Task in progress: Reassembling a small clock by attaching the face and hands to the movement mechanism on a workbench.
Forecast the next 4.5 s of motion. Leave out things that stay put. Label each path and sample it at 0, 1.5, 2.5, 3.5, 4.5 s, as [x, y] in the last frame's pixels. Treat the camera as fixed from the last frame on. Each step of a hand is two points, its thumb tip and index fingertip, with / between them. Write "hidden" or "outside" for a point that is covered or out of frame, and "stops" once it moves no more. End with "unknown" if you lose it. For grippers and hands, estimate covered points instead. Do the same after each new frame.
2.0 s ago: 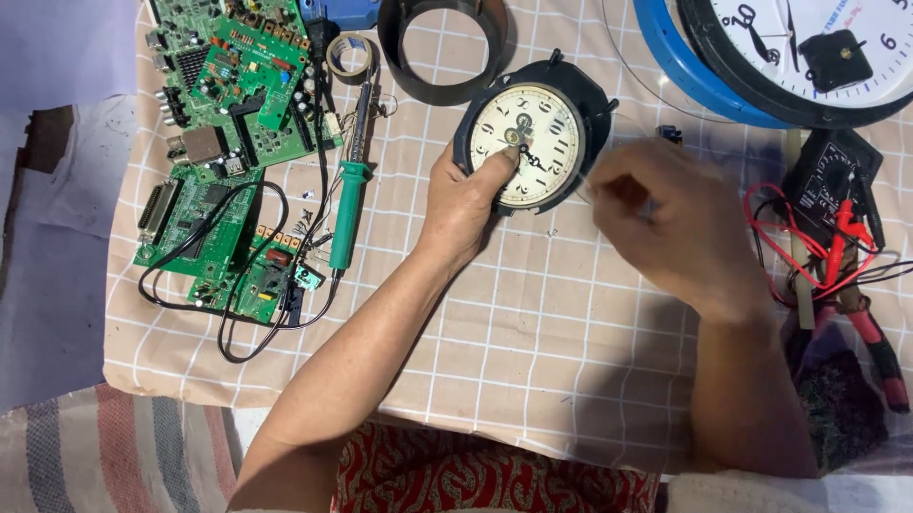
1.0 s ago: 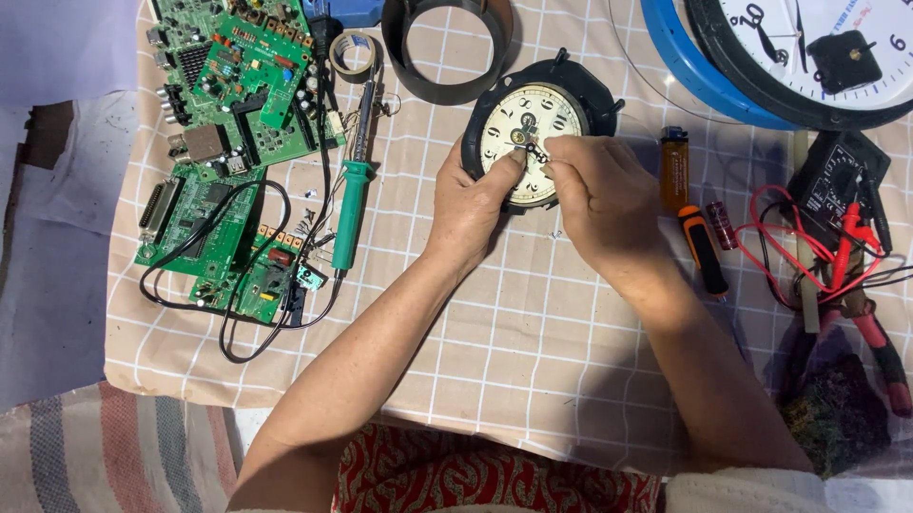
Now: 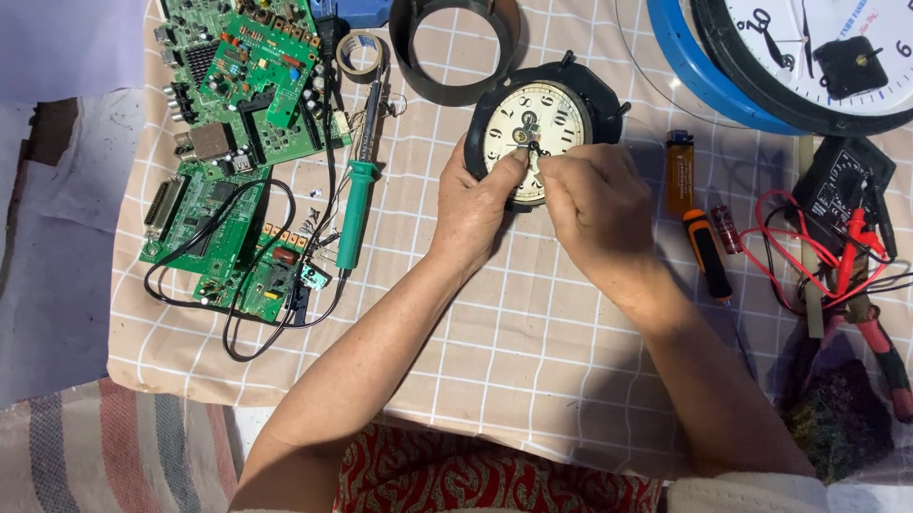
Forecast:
small black clock with cream dial: [535, 141] [538, 150] [548, 158] [553, 162] [554, 165]
thin black minute hand: [538, 158] [540, 181] [548, 187] [553, 192] [551, 195]
left hand: [525, 151]/[512, 137] [538, 154]/[525, 131] [544, 162]/[530, 135] [544, 171]/[536, 139] [548, 168]/[535, 147]
right hand: [552, 162]/[545, 166] [593, 147]/[632, 91] [559, 174]/[590, 92] [568, 166]/[578, 122] [560, 166]/[585, 132]

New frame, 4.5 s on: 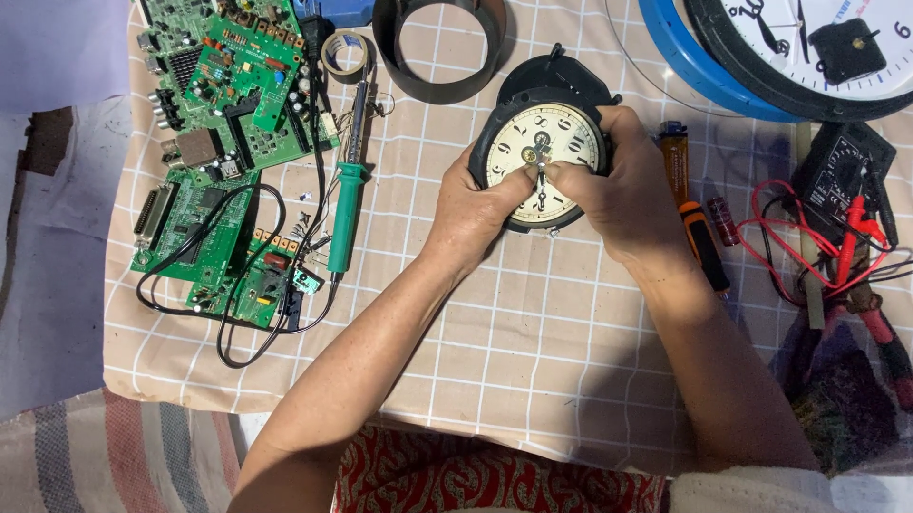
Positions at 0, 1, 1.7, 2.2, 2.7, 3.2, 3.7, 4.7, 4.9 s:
thin black minute hand: [541, 192] [543, 196] [543, 195] [541, 196] [539, 196] [537, 196] [535, 198] [554, 184] [549, 176]
left hand: [537, 166]/[522, 144] [541, 179]/[526, 146] [540, 170]/[529, 141] [539, 170]/[529, 144] [541, 170]/[531, 145] [537, 168]/[529, 144] [540, 168]/[528, 146] [532, 156]/[529, 143] [518, 159]/[526, 134]
right hand: [548, 163]/[573, 127] [557, 160]/[583, 136] [551, 162]/[582, 139] [551, 160]/[581, 138] [545, 164]/[578, 144] [549, 166]/[582, 142] [545, 172]/[576, 145] [545, 160]/[569, 136] [569, 146]/[592, 104]

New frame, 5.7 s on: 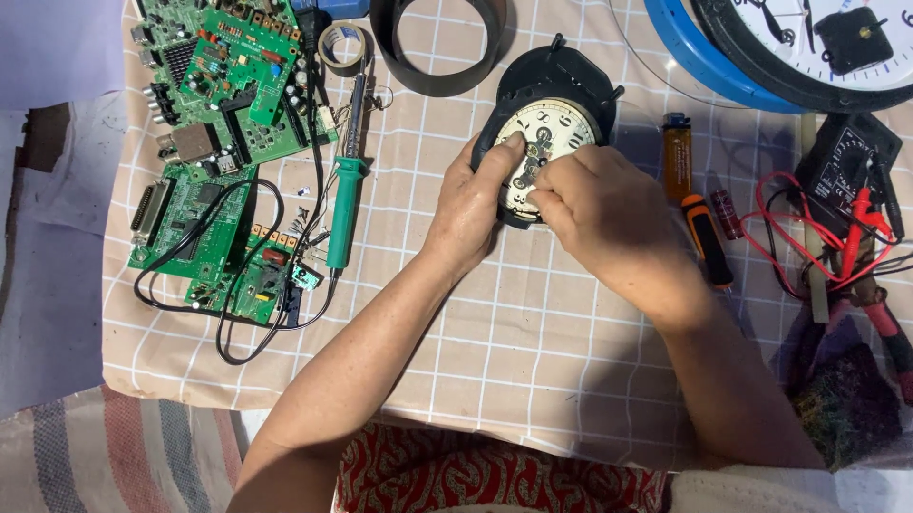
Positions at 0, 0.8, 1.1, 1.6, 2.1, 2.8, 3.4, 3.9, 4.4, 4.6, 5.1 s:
thin black minute hand: hidden [531, 203] [533, 206] [555, 181] [583, 149] [560, 154] [557, 157] [556, 163] [553, 159] stops
left hand: [515, 139]/[522, 141] [522, 143]/[529, 144] [522, 141]/[531, 142] [524, 142]/[533, 143] [515, 143]/[524, 138] [518, 147]/[525, 136] [527, 133]/[529, 139] [531, 138]/[531, 141] [533, 137]/[534, 143] [537, 144]/[535, 145] [537, 146]/[535, 143]
right hand: [543, 190]/[554, 190] [552, 187]/[553, 187] [569, 202]/[540, 181] [551, 204]/[549, 196] [612, 150]/[594, 149] [585, 150]/[573, 156] [581, 144]/[564, 155] [583, 147]/[564, 169] [579, 152]/[561, 165] [584, 157]/[567, 173] [586, 147]/[569, 149]

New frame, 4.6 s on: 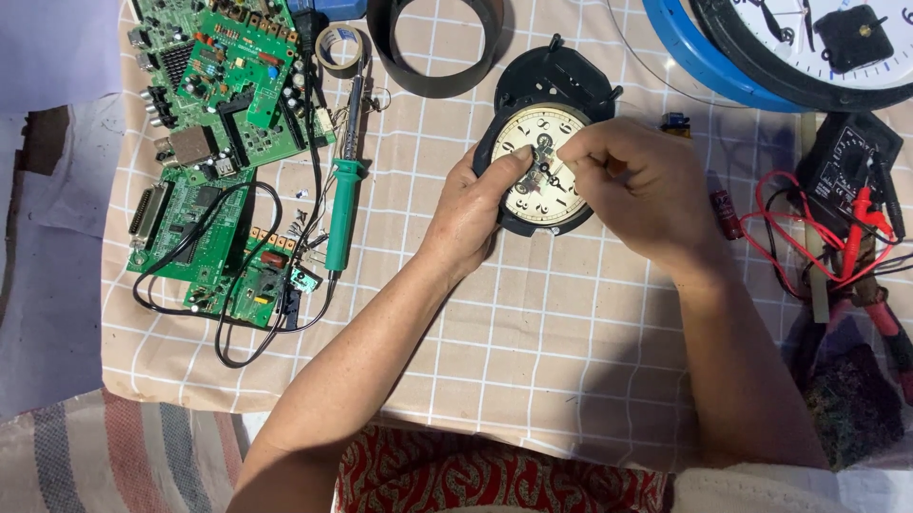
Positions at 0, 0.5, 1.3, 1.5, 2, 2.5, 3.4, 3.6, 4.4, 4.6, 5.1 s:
thin black minute hand: [553, 157] [556, 153] [552, 157] [552, 159] [551, 164] [551, 162] [565, 165] [564, 164] [563, 148] [558, 136] [558, 138]
left hand: [536, 142]/[533, 143] [536, 145]/[533, 142] [540, 164]/[534, 152] [541, 163]/[535, 151] [550, 174]/[537, 154] [544, 167]/[531, 144] [548, 179]/[538, 153] [551, 179]/[539, 154] [545, 170]/[533, 149] [535, 169]/[526, 131] [537, 172]/[530, 132]
right hand: [583, 156]/[565, 171] [585, 145]/[567, 147] [575, 150]/[559, 166] [575, 151]/[560, 170] [577, 157]/[558, 177] [574, 158]/[555, 159] [585, 153]/[569, 159] [579, 154]/[567, 155] [565, 147]/[578, 127] [576, 153]/[603, 99] [561, 159]/[584, 85]

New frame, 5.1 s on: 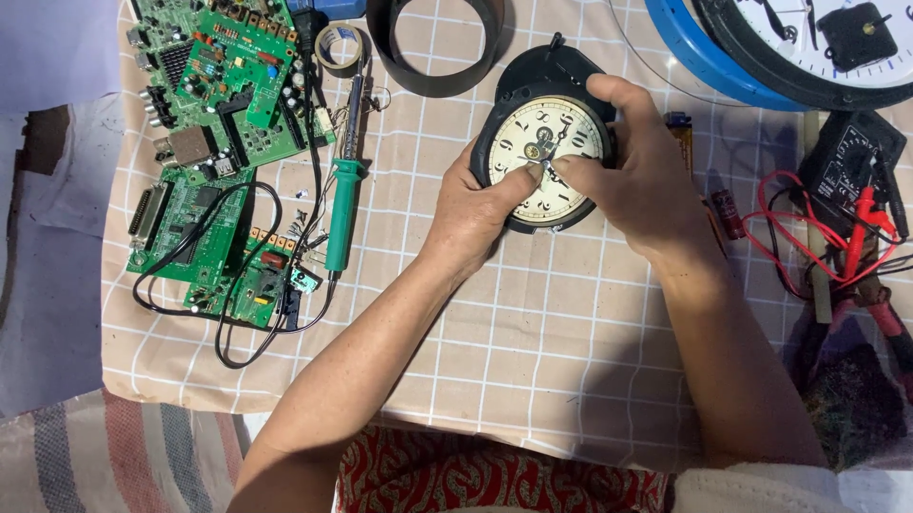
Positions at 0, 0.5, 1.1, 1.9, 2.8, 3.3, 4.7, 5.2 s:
right hand: [563, 159]/[586, 84] [560, 164]/[577, 94] [560, 166]/[572, 106] [562, 166]/[570, 114] [563, 166]/[571, 119] [564, 164]/[575, 114] [560, 163]/[573, 118] [560, 166]/[571, 126]

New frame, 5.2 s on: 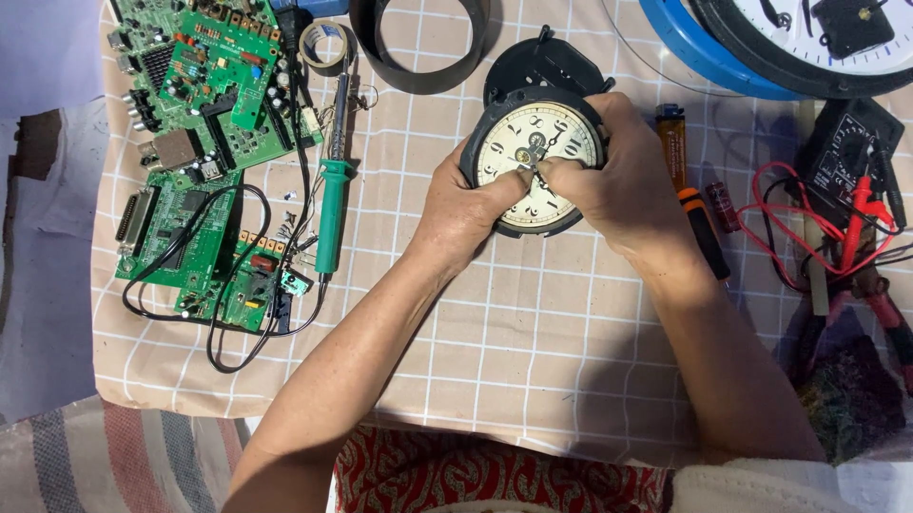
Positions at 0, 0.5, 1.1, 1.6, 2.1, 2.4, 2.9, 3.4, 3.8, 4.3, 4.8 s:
small black clock with cream dial: [536, 164] [534, 157] [532, 159] [533, 160] [536, 161] [535, 163] [529, 149] [529, 154] [513, 151] [496, 139] [490, 170]
thin black minute hand: [551, 141] [547, 134] [546, 137] [549, 138] [551, 139] [551, 139] [544, 126] [544, 134] [523, 134] [507, 121] [501, 152]
left hand: [526, 178]/[521, 139] [519, 169]/[520, 134] [524, 173]/[521, 135] [524, 175]/[520, 135] [523, 174]/[520, 131] [525, 174]/[522, 133] [456, 109]/[518, 103] [460, 116]/[512, 102] [437, 118]/[497, 100] [416, 106]/[477, 91] [404, 136]/[471, 126]
right hand: [548, 163]/[559, 122] [554, 161]/[558, 103] [544, 169]/[560, 106] [544, 169]/[560, 111] [546, 156]/[557, 115] [546, 156]/[558, 119] [553, 146]/[545, 118] [596, 132]/[623, 73] [828, 164]/[876, 100] [897, 119]/outside [614, 147]/[644, 55]

